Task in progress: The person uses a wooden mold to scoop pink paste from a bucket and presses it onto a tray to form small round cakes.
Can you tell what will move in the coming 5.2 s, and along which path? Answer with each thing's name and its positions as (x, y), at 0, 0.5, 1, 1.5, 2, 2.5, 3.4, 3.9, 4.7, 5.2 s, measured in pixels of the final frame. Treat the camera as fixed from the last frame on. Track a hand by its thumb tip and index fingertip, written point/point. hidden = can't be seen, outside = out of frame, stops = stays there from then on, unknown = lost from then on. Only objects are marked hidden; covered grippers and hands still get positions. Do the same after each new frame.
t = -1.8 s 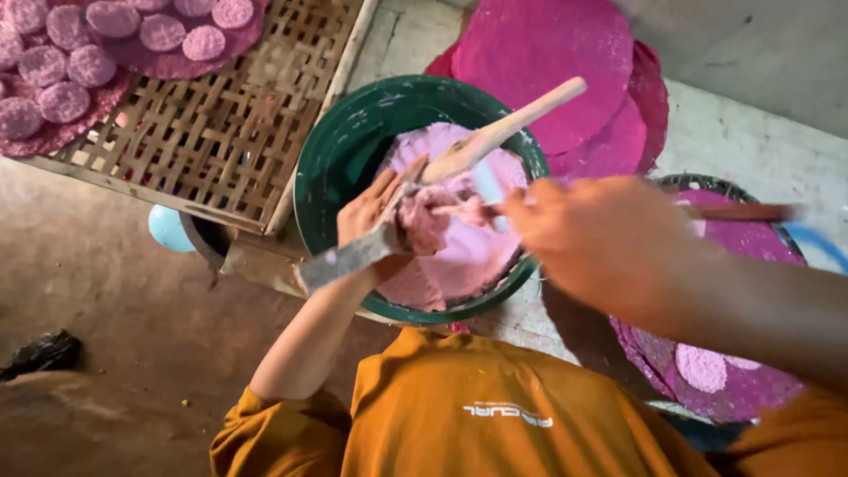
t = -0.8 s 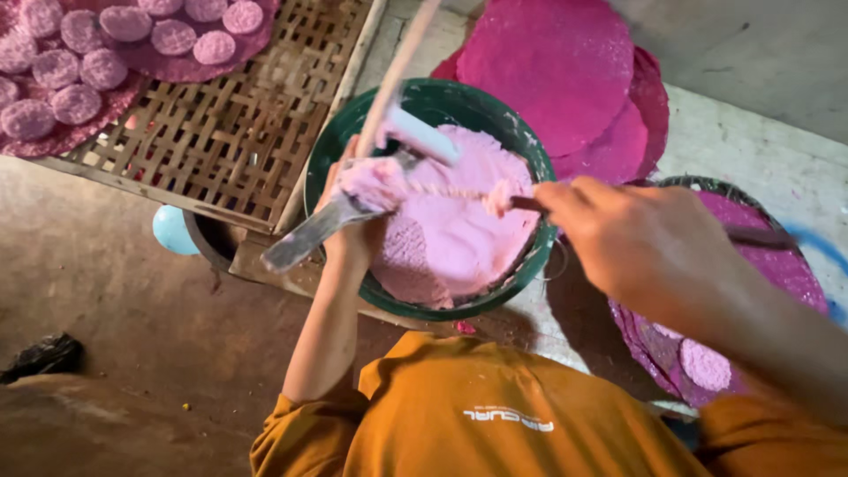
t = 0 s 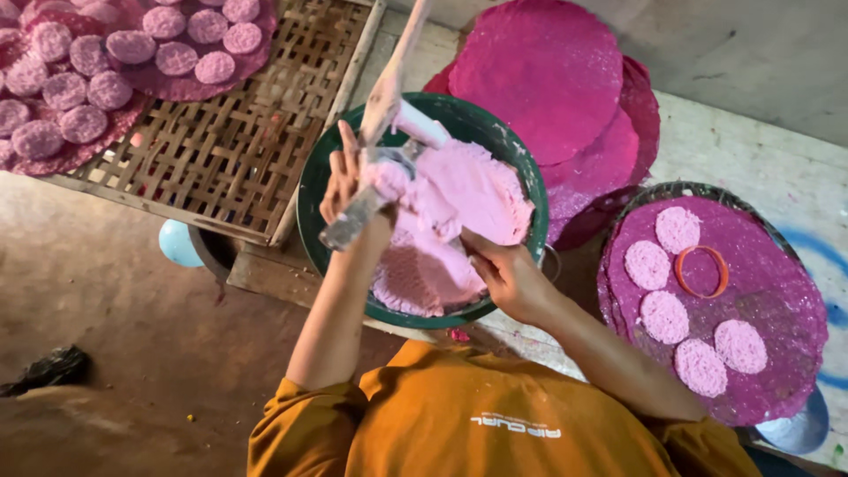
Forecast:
wooden dough press with brass cylinder: (382, 170) (517, 221) (742, 361) (840, 362) outside outside (837, 301) (784, 279) (782, 276) (787, 256)
long wooden-handled spatula: (464, 241) (476, 305) stops
orange ring mold: (702, 272) (702, 272) (702, 272) (702, 272) (702, 272) (725, 292) (763, 292) stops
left hand: (394, 190)/(345, 128) (499, 280)/(504, 253) (694, 379)/(693, 357) (847, 400)/outside (725, 266)/(709, 254) (721, 278)/(716, 272) (765, 209)/(787, 213) (691, 199)/(709, 206) (697, 193)/(725, 200) (718, 175)/(746, 185)
right hand: (479, 261)/(469, 234) (584, 206)/(586, 160) outside outside outside outside outside/(847, 372) (847, 301)/(827, 351) (841, 298)/(830, 349) (837, 287)/(809, 305)

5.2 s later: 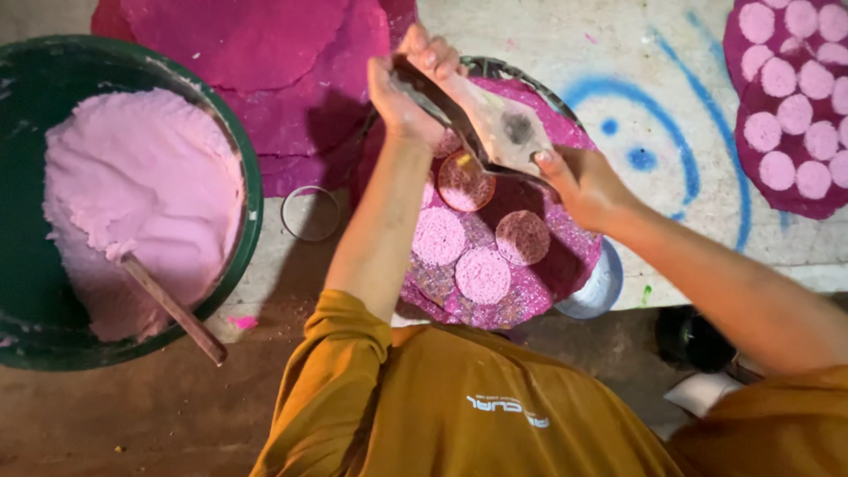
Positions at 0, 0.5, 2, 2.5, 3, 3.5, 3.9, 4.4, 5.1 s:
wooden dough press with brass cylinder: (493, 133) (635, 162) (615, 185) (660, 223) (495, 168) (460, 153) (456, 128) (512, 123) outside
orange ring mold: (466, 182) (490, 181) (466, 126) (441, 166) (441, 186) stops
round purple mat with pink cakes: (484, 203) (484, 203) (505, 175) (514, 186) stops
left hand: (394, 48)/(421, 54) (483, 213)/(497, 128) (436, 139)/(419, 116) (418, 159)/(411, 145) (396, 61)/(423, 70) (335, 81)/(368, 102) (335, 48)/(362, 74) (393, 61)/(430, 71) (338, 443)/(358, 416)
right hand: (541, 155)/(540, 176) (678, 244)/(607, 226) (639, 271)/(580, 220) (672, 302)/(623, 248) (551, 170)/(538, 222) (508, 158)/(533, 201) (498, 140)/(503, 151) (568, 138)/(568, 167) outside

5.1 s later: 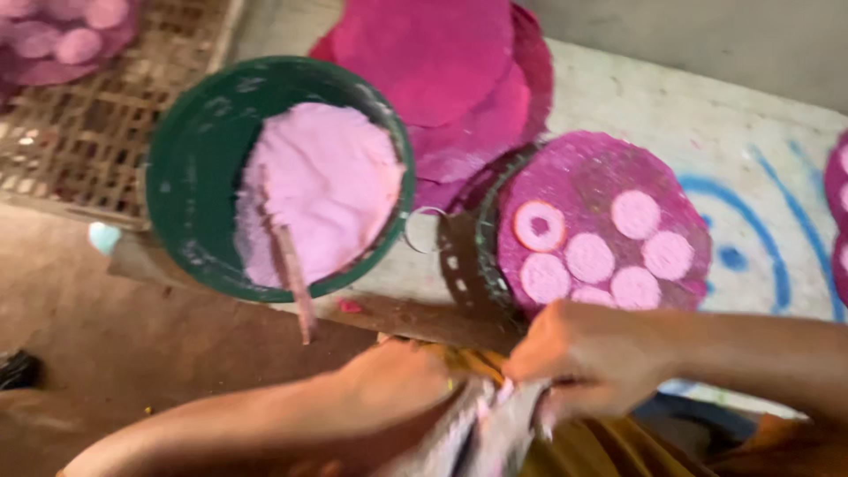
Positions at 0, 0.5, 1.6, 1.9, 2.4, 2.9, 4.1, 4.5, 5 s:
wooden dough press with brass cylinder: (477, 431) (200, 315) (181, 213) (178, 219) (125, 193) (109, 183) (17, 186) (178, 234) (172, 220)
long wooden-handled spatula: (292, 272) (292, 272) (376, 181) (361, 209) (298, 224) (327, 197) (318, 212) (325, 209) (319, 220)
left hand: (446, 383)/(463, 369) (178, 354)/(213, 319) (201, 238)/(158, 168) (196, 242)/(179, 197) (154, 210)/(128, 181) (147, 193)/(95, 159) (69, 193)/(46, 173) (190, 223)/(169, 184) (199, 226)/(170, 172)
right hand: (542, 434)/(534, 399) (403, 312)/(406, 276) (279, 214)/(268, 204) (271, 244)/(228, 213) (295, 252)/(239, 218) (297, 230)/(288, 206) (287, 221)/(270, 206) (204, 245)/(191, 228) (204, 245)/(200, 226)

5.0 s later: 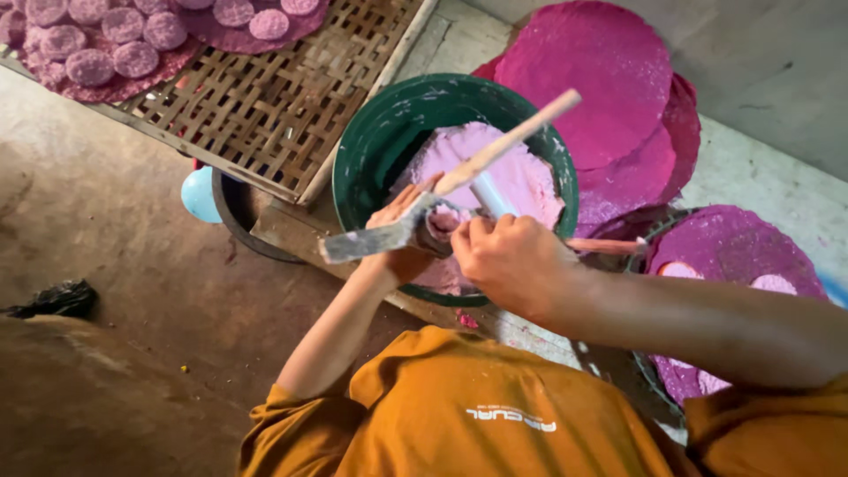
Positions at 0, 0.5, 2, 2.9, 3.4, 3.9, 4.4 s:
wooden dough press with brass cylinder: (431, 215) (386, 170) (715, 390) (826, 306) (804, 282) (791, 287) outside
long wooden-handled spatula: (563, 244) (466, 233) (496, 240) stops
left hand: (453, 226)/(442, 173) (404, 171)/(379, 151) (710, 417)/(702, 381) (767, 189)/(792, 209) (752, 175)/(784, 194) (691, 277)/(706, 244) (722, 294)/(735, 271)
right hand: (483, 247)/(480, 228) (480, 249)/(456, 207) (791, 442)/(832, 408) outside/(812, 375) (845, 326)/(802, 361) outside/(791, 347) outside/(839, 360)

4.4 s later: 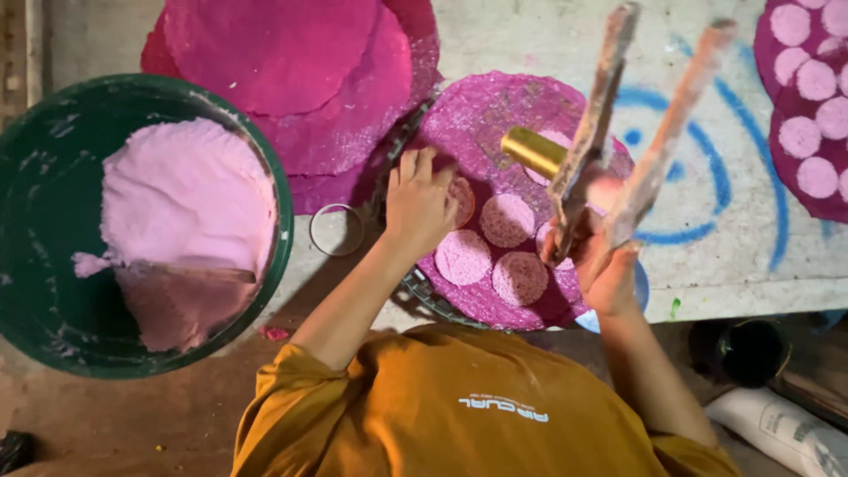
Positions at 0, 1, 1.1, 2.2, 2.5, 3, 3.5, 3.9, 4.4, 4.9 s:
wooden dough press with brass cylinder: (603, 186) (650, 211) (648, 212) (642, 221) (657, 231) (537, 205) (496, 162) (511, 152) (503, 163) (509, 147)
orange ring mold: (450, 201) (448, 190) (451, 185) (446, 189) (466, 186) (481, 188) stops
round purple mat with pink cakes: (514, 201) (514, 201) (514, 201) (504, 194) (495, 190) (515, 195) stops
left hand: (451, 199)/(453, 169) (463, 212)/(446, 159) (468, 206)/(452, 151) (428, 219)/(430, 146) (448, 216)/(453, 146) (411, 94)/(496, 78) (376, 87)/(402, 97) (411, 80)/(432, 90) (406, 89)/(426, 97) (412, 66)/(434, 78)
right hand: (645, 257)/(557, 221) (674, 286)/(605, 243) (673, 290)/(606, 244) (669, 301)/(592, 244) (674, 310)/(603, 254) (598, 215)/(559, 269) (538, 173)/(557, 224) (555, 167)/(569, 199) (548, 175)/(563, 222) (545, 166)/(549, 193)

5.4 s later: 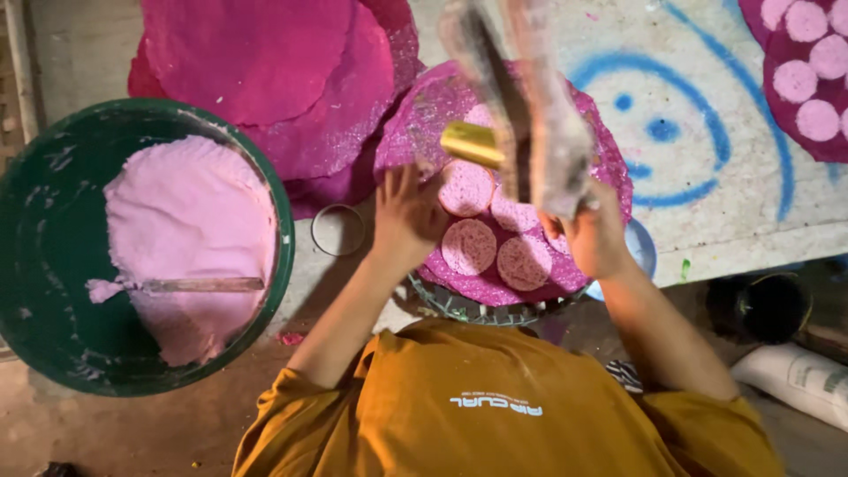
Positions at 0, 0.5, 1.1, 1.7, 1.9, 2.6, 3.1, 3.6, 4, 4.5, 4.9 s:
wooden dough press with brass cylinder: (533, 146) (641, 183) (668, 197) (422, 438) outside (1, 466) outside outside outside outside outside
long wooden-handled spatula: (192, 285) (192, 285) (192, 285) (192, 285) (192, 285) (192, 285) (208, 262) (187, 259) (260, 306) (253, 202) (285, 240)
orange ring mold: (465, 188) (465, 190) (436, 144) (445, 158) (445, 158) (445, 158) (445, 158) (445, 158) (445, 158) hidden hidden
left hand: (434, 204)/(441, 169) (474, 216)/(449, 152) (455, 166)/(409, 97) (424, 405)/(438, 375) (340, 456)/(363, 421) outside outside outside outside (3, 404)/outside outside
right hand: (601, 207)/(559, 220) (676, 251)/(604, 226) (693, 272)/(622, 246) outside/(468, 350) outside (53, 327)/outside (124, 334)/(137, 314) (97, 326)/(86, 317) (179, 384)/(133, 387) (23, 392)/(7, 385) outside

